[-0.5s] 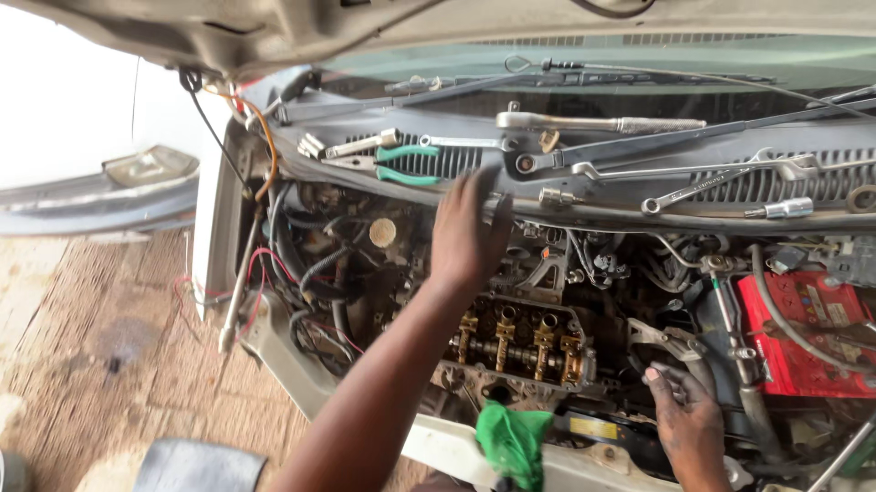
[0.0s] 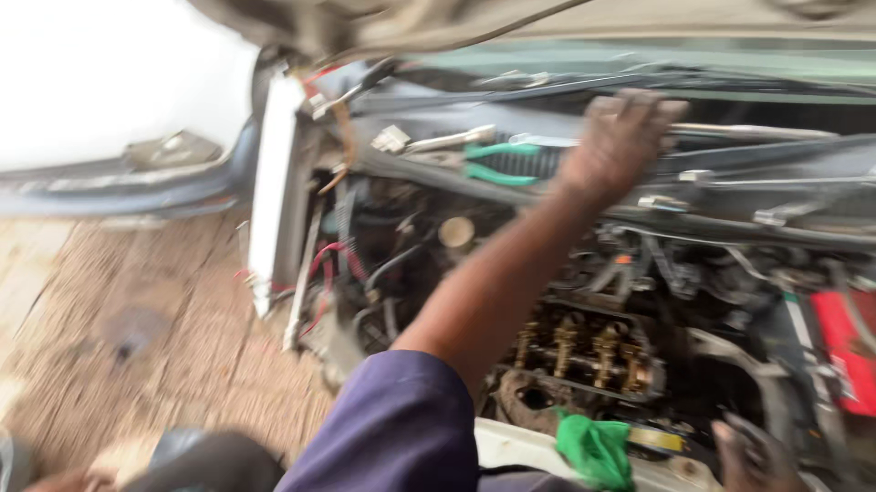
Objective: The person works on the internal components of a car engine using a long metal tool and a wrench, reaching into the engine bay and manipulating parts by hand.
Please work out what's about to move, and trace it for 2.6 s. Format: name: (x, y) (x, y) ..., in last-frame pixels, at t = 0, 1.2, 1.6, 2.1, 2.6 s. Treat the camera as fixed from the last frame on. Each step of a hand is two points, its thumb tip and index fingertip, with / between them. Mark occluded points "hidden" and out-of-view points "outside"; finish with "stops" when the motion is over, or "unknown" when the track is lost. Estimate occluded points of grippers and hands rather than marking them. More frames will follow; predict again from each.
long metal socket extension bar: (304, 277) (281, 311) outside (804, 466) (823, 459)
left hand: (646, 159)/(683, 118) (335, 325)/(336, 317) outside (623, 415)/(618, 368) (633, 412)/(642, 352)
right hand: (741, 423)/(744, 415) (622, 490)/(656, 463) outside/(701, 476) (739, 427)/(739, 418) (731, 416)/(740, 411)

